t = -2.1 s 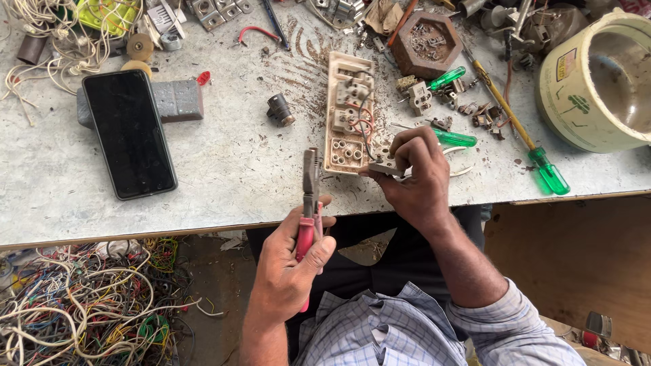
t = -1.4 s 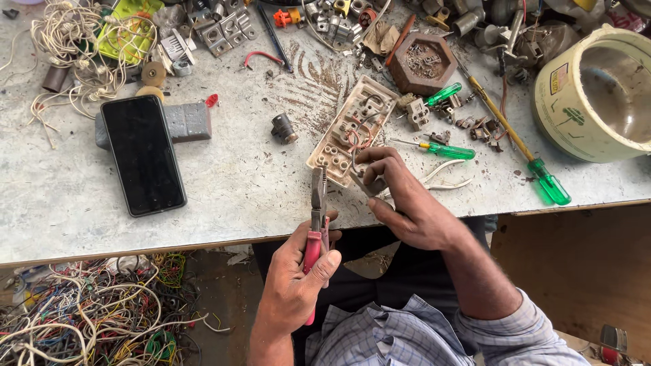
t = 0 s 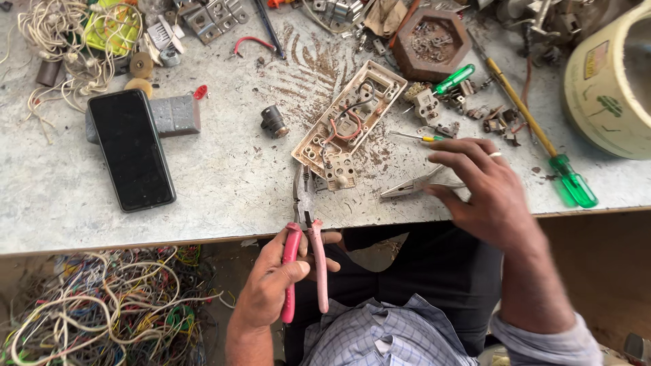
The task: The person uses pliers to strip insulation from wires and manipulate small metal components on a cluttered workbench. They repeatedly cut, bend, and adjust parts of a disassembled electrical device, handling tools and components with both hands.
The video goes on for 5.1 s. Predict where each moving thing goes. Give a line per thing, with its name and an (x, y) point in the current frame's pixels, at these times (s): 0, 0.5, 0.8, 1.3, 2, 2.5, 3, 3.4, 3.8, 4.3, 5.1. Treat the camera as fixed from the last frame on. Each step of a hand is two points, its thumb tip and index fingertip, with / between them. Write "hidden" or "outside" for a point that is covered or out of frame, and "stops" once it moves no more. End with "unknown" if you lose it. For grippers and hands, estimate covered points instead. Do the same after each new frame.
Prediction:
pink-handled combination pliers: (305, 230) (288, 229) (274, 230) (275, 236) (255, 218) (260, 218) (340, 277) stops
silver needle-nose pliers: (421, 184) (440, 184) (439, 181) (440, 173) (314, 217) (363, 210) (398, 221) (410, 224) (405, 225) (394, 222) (388, 216)
beige switchboard with wires: (350, 120) (350, 120) (350, 120) (350, 120) (350, 120) (350, 114) (360, 111) (362, 106) (362, 110) stops
small beige socket block: (340, 171) (340, 171) (340, 171) (340, 171) (340, 171) (371, 165) (377, 167) (377, 167) (373, 169) (366, 166) (363, 159)
left hand: (300, 267)/(319, 224) (293, 252)/(289, 236) (286, 244)/(278, 219) (287, 252)/(286, 222) (265, 224)/(215, 194) (261, 221)/(224, 211) (315, 183)/(363, 158) (341, 157)/(357, 150) (343, 165)/(352, 147) (338, 173)/(345, 153) (344, 161)/(342, 147)
right hand: (424, 189)/(430, 156) (441, 195)/(432, 165) (443, 193)/(448, 161) (452, 171)/(453, 176) (356, 217)/(342, 229) (389, 218)/(367, 230) (394, 217)/(381, 231) (392, 217)/(376, 231) (389, 218)/(376, 232) (382, 217)/(369, 232) (373, 216)/(363, 230)

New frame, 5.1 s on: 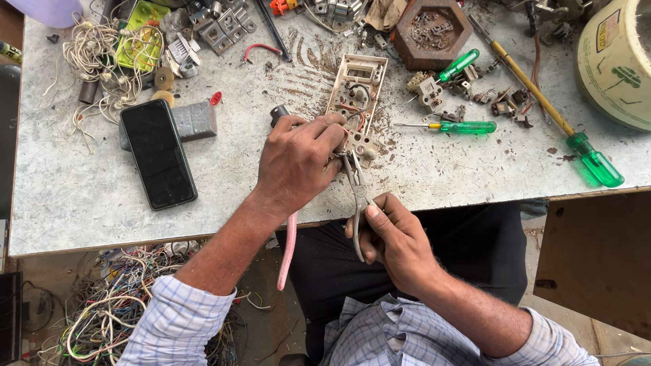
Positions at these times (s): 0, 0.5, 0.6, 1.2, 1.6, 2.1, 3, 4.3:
beige switchboard with wires: (354, 106) (353, 102) (354, 101) (353, 104) (358, 104) (357, 103) (352, 105) (341, 117)
small beige socket block: (362, 149) (359, 155) (358, 155) (343, 156) (351, 154) (348, 158) (358, 149) (366, 144)
left hand: (343, 152)/(338, 138) (335, 161)/(347, 126) (330, 159)/(348, 126) (327, 175)/(332, 123) (345, 179)/(340, 120) (332, 180)/(338, 114) (333, 139)/(345, 127) (333, 152)/(341, 149)
right hand: (375, 204)/(366, 218) (375, 216)/(368, 224) (370, 217)/(368, 224) (372, 228)/(375, 224) (372, 219)/(375, 217) (362, 221)/(367, 219) (369, 212)/(371, 212) (359, 207)/(358, 204)

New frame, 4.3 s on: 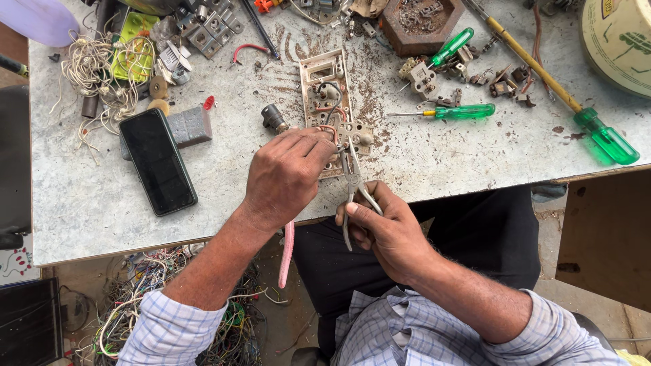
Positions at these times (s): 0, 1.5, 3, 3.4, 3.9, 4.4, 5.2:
pink-handled combination pliers: (288, 240) (288, 240) (288, 240) (288, 240) (288, 240) (288, 240) (301, 246)
silver needle-nose pliers: (354, 184) (392, 192) (404, 209) (396, 205) (387, 222) (391, 219) (400, 217)
beige switchboard with wires: (328, 113) (337, 130) (346, 156) (340, 155) (334, 149) (346, 157) (346, 157)
small beige socket block: (356, 138) (394, 146) (408, 170) (401, 169) (402, 162) (406, 162) (412, 161)
left hand: (321, 149)/(329, 146) (367, 256)/(370, 215) (392, 213)/(422, 236) (409, 253)/(415, 249) (418, 232)/(409, 232) (419, 230)/(401, 235) (413, 218)/(422, 220)
right hand: (352, 203)/(353, 199) (395, 198)/(377, 216) (405, 299)/(397, 311) (373, 280)/(350, 265) (309, 157)/(310, 157) (301, 149)/(291, 142) (306, 246)/(278, 241)

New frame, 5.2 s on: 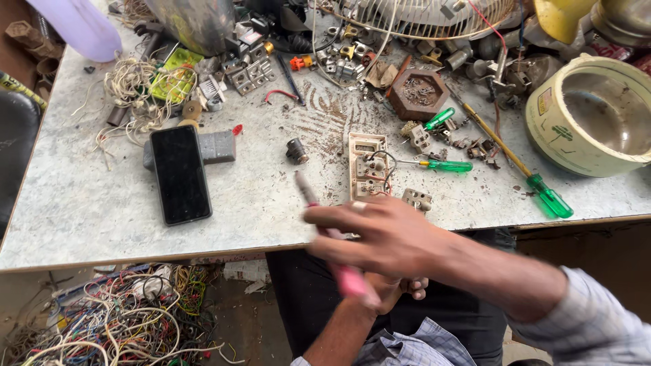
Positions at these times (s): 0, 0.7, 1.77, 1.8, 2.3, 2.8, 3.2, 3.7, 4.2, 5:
pink-handled combination pliers: (336, 254) (430, 283) (490, 291) (491, 291) (475, 267) (483, 258) (487, 255) (487, 253) (489, 250) (486, 230)
silver needle-nose pliers: (407, 245) (413, 243) (409, 243) (410, 243) (412, 244) (417, 246) (419, 244) (421, 244) (424, 240) (420, 247)
beige switchboard with wires: (368, 179) (368, 179) (368, 179) (368, 179) (380, 199) (384, 204) stops
small beige socket block: (416, 200) (421, 208) (414, 211) (415, 212) (418, 216) (423, 217) (425, 216) (425, 218) (425, 215) (420, 212)
left hand: (417, 248)/(421, 253) (435, 263)/(440, 266) (439, 268)/(419, 269) (440, 269)/(418, 268) (439, 263)/(419, 266) (437, 262)/(419, 263) (438, 263)/(419, 250) (436, 262)/(417, 247) (435, 258)/(421, 254) (426, 284)/(430, 260)
right hand: (340, 255)/(320, 245) (433, 325)/(428, 315) (462, 314)/(454, 309) (463, 312)/(457, 308) (473, 288)/(459, 283) (481, 274)/(476, 272) (481, 264)/(486, 268) (479, 275)/(494, 270) (478, 258)/(486, 245) (479, 237)/(507, 224)

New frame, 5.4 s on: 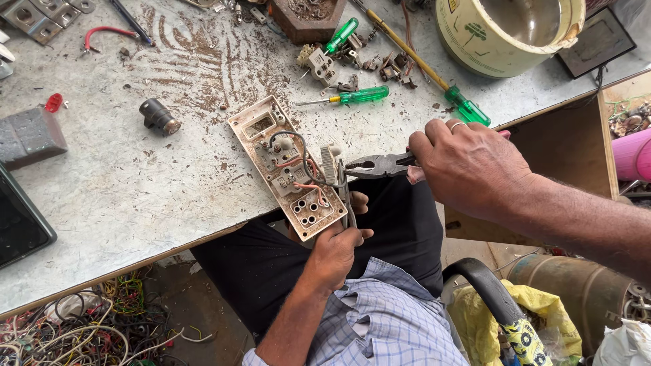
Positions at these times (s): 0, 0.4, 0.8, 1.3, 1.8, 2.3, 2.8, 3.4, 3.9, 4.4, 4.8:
pink-handled combination pliers: (407, 164) (404, 168) (404, 172) (402, 183) (406, 166) (400, 174) (396, 167) (411, 178) (416, 182) (414, 192) (416, 194)
silver needle-nose pliers: (345, 196) (343, 197) (343, 195) (342, 203) (338, 201) (335, 198) (332, 194) (343, 207) (344, 209) (347, 214) (349, 216)
beige switchboard with wires: (287, 168) (284, 174) (281, 174) (277, 178) (277, 182) (279, 180) (274, 178) (280, 184) (282, 185) (283, 189) (288, 193)
small beige socket block: (330, 165) (326, 173) (326, 172) (323, 177) (330, 158) (327, 168) (321, 168) (340, 177) (344, 181) (345, 188) (347, 194)
left hand: (359, 234)/(364, 201) (361, 232)/(362, 192) (364, 231)/(365, 199) (358, 231)/(359, 205) (364, 225)/(355, 205) (366, 212)/(350, 219) (362, 208)/(350, 211) (370, 215)/(354, 220) (369, 216)/(355, 211) (365, 218)/(340, 199) (369, 216)/(352, 204)
right hand: (406, 174)/(427, 146) (423, 165)/(429, 145) (433, 172)/(432, 154) (439, 185)/(434, 169) (426, 179)/(438, 159) (414, 180)/(421, 161) (407, 161)/(416, 149) (415, 187)/(422, 190) (420, 209)/(428, 202) (405, 217)/(424, 210) (408, 207)/(415, 190)

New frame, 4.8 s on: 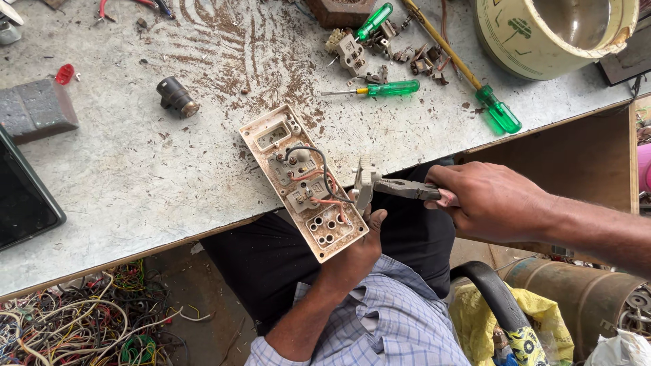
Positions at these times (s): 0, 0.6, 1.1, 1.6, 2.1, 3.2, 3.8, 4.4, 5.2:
pink-handled combination pliers: (437, 194) (445, 193) (446, 202) (451, 214) (445, 202) (435, 151) (442, 121) (459, 121) (457, 92)
silver needle-nose pliers: (365, 211) (366, 212) (366, 216) hidden hidden (362, 197) (379, 222) (384, 210) (321, 210)
beige switchboard with wires: (303, 183) (303, 184) (304, 189) (311, 195) (311, 193) (306, 168) (314, 125) stops
small beige socket block: (364, 189) (364, 190) (364, 196) (374, 201) (369, 199) (353, 148) (364, 122) (378, 140) (380, 125)
left hand: (386, 213)/(368, 199) (385, 213)/(373, 222) (388, 217)/(375, 193) (388, 224)/(377, 210) (388, 216)/(368, 199) (372, 236)/(385, 209) (383, 257)/(406, 228) (385, 265)/(404, 208) (331, 250)/(345, 206)
right hand: (428, 208)/(436, 191) (440, 218)/(449, 222) (443, 229)/(451, 238) (437, 231)/(455, 228) (448, 212)/(435, 192) (440, 159)/(450, 143) (444, 120)/(469, 113) (466, 110)/(485, 87) (456, 90)/(477, 41)

